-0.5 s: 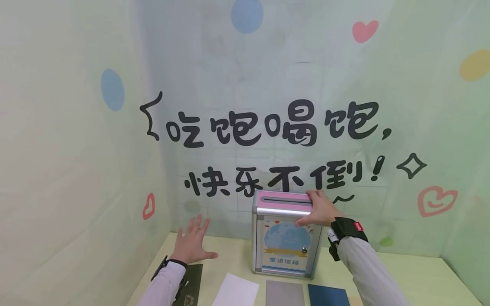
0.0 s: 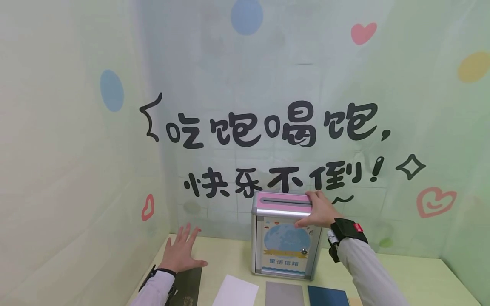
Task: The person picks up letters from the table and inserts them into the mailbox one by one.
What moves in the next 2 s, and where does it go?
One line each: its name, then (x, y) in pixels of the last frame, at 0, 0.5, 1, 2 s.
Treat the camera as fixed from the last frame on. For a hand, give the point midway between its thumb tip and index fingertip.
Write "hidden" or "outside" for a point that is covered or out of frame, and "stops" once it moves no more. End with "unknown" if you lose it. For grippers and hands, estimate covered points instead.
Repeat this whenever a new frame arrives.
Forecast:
left hand: (201, 241) (193, 249) (188, 258) (183, 275)

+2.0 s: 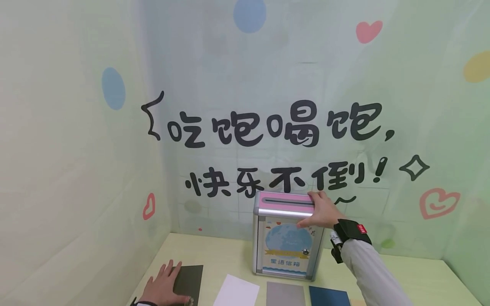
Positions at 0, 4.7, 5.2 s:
dark olive envelope: (185, 288) (176, 275) (178, 271)
left hand: (184, 274) (167, 256) (167, 252)

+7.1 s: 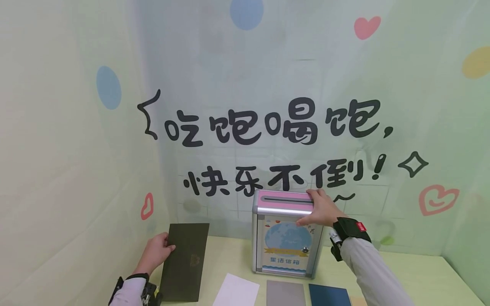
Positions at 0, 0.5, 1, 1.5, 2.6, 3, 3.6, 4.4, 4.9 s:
dark olive envelope: (185, 260) (188, 249) (189, 241) (193, 234) (197, 215) (197, 209) (201, 197) (208, 181) (212, 171)
left hand: (173, 242) (175, 235) (176, 227) (178, 219) (180, 205) (181, 200) (183, 190) (188, 175) (193, 167)

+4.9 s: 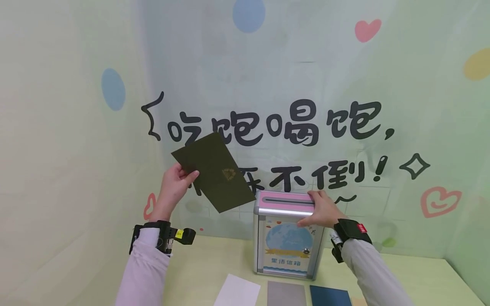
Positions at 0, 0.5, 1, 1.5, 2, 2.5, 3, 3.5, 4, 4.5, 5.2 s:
dark olive envelope: (214, 172) (220, 165) (231, 159) (241, 155) (248, 158) (254, 160) (261, 164) (263, 168) (269, 172) (275, 178) (282, 185)
left hand: (195, 168) (202, 162) (213, 160) (222, 160) (229, 162) (235, 163) (240, 167) (243, 165) (250, 167) (258, 171) (264, 178)

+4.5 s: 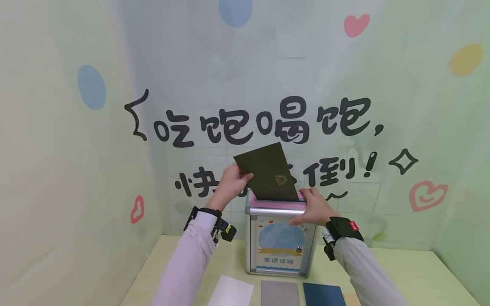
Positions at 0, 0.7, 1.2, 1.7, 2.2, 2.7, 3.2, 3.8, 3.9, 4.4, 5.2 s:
dark olive envelope: (266, 177) (273, 184) (276, 186) (281, 187) (282, 190) hidden hidden hidden hidden hidden hidden
left hand: (248, 170) (255, 177) (259, 179) (262, 184) (263, 188) (259, 183) (253, 193) (240, 210) (238, 212) (234, 225) (230, 250)

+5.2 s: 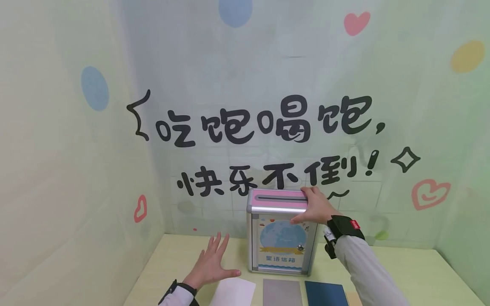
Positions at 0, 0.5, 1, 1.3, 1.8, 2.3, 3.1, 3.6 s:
left hand: (231, 249) (234, 260) (233, 267) (231, 273) (229, 280) (230, 286) (233, 291) (232, 292)

